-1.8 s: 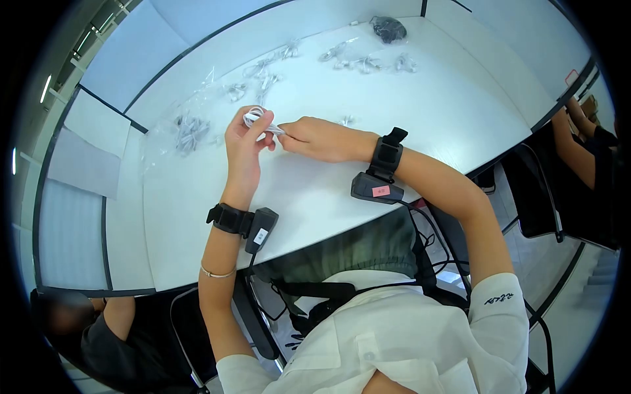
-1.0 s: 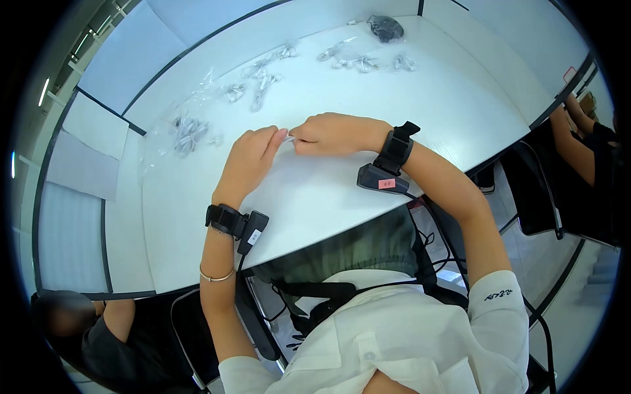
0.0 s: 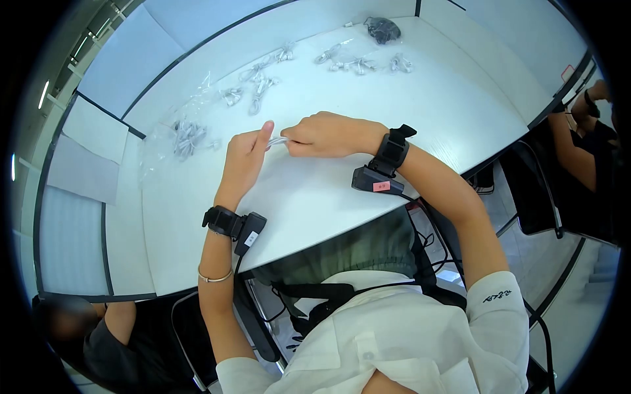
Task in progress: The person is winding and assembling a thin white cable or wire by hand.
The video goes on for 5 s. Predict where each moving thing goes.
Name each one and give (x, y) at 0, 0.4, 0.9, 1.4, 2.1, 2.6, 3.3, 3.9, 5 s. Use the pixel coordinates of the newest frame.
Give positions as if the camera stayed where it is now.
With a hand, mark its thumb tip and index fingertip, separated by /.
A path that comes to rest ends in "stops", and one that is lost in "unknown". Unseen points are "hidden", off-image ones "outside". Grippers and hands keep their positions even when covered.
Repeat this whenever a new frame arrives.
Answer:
white earphone cable: (275, 142) (274, 134) (271, 131) (274, 137) (277, 139) (274, 137) (246, 125) (257, 127) (287, 144)
left hand: (270, 124)/(256, 152) (261, 127)/(256, 144) (258, 126)/(253, 145) (262, 119)/(265, 153) (264, 123)/(264, 155) (265, 124)/(254, 153) (233, 109)/(236, 145) (244, 113)/(244, 147) (281, 131)/(268, 155)
right hand: (294, 146)/(307, 146) (282, 139)/(282, 131) (283, 138)/(285, 131) (286, 147)/(282, 142) (288, 152)/(290, 144) (290, 111)/(297, 118) (281, 123)/(293, 133) (286, 155)/(293, 160) (281, 108)/(303, 128)

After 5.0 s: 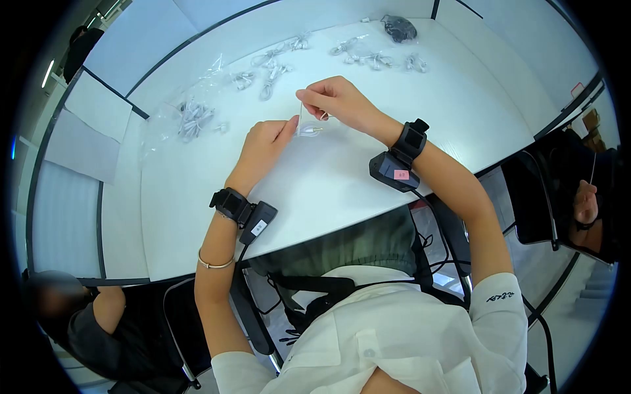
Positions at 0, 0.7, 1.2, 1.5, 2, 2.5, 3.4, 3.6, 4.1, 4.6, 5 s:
white earphone cable: (301, 131) (304, 127) (284, 114) (290, 116) (291, 116) (270, 107) (206, 113) (206, 115) (229, 106) (280, 107) (276, 109)
left hand: (295, 118)/(278, 142) (296, 113)/(293, 142) (274, 102)/(271, 124) (283, 106)/(278, 124) (283, 107)/(282, 116) (262, 97)/(262, 112) (196, 110)/(214, 116) (196, 111)/(213, 117) (219, 100)/(231, 116) (268, 99)/(275, 117) (264, 100)/(271, 122)
right hand: (299, 94)/(319, 116) (299, 119)/(308, 133) (286, 126)/(310, 137) (294, 131)/(316, 141) (295, 134)/(315, 142) (293, 117)/(284, 124) (326, 95)/(346, 109) (330, 97)/(353, 108) (317, 125)/(318, 123) (289, 116)/(290, 126) (288, 116)/(289, 137)

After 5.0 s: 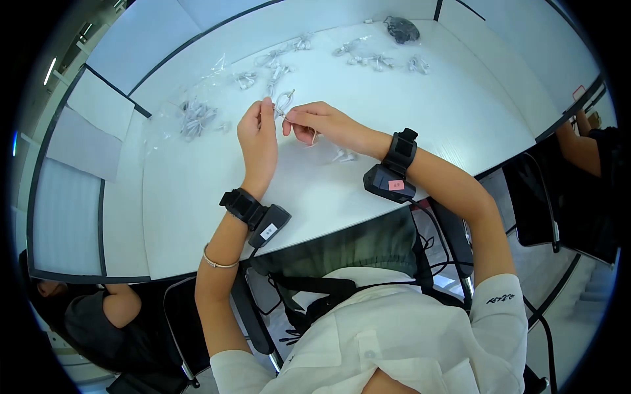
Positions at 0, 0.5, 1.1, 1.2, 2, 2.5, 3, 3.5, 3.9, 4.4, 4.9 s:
white earphone cable: (279, 109) (288, 116) (286, 115) (286, 115) (290, 117) (299, 122) (298, 123) (295, 113) (290, 117) (289, 115) (291, 109)
left hand: (267, 100)/(273, 122) (279, 104)/(281, 122) (281, 103)/(289, 123) (279, 103)/(289, 121) (283, 103)/(285, 122) (296, 116)/(296, 124) (292, 109)/(299, 125) (293, 102)/(296, 112) (284, 99)/(288, 102) (285, 100)/(287, 95) (283, 103)/(299, 101)
right hand: (291, 116)/(292, 137) (291, 136)/(299, 151) (300, 136)/(310, 147) (299, 136)/(312, 148) (298, 137)/(309, 147) (300, 114)/(309, 117) (295, 106)/(303, 119) (301, 98)/(311, 111) (294, 106)/(305, 126) (292, 104)/(292, 122) (296, 101)/(295, 115)

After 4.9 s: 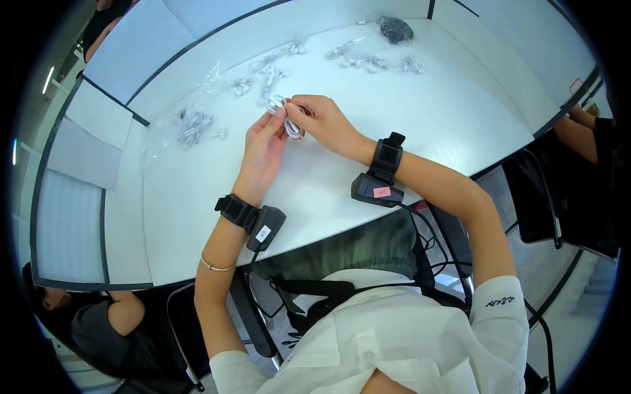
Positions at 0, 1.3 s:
right hand: (288, 107)/(288, 121) (289, 109)/(310, 128)

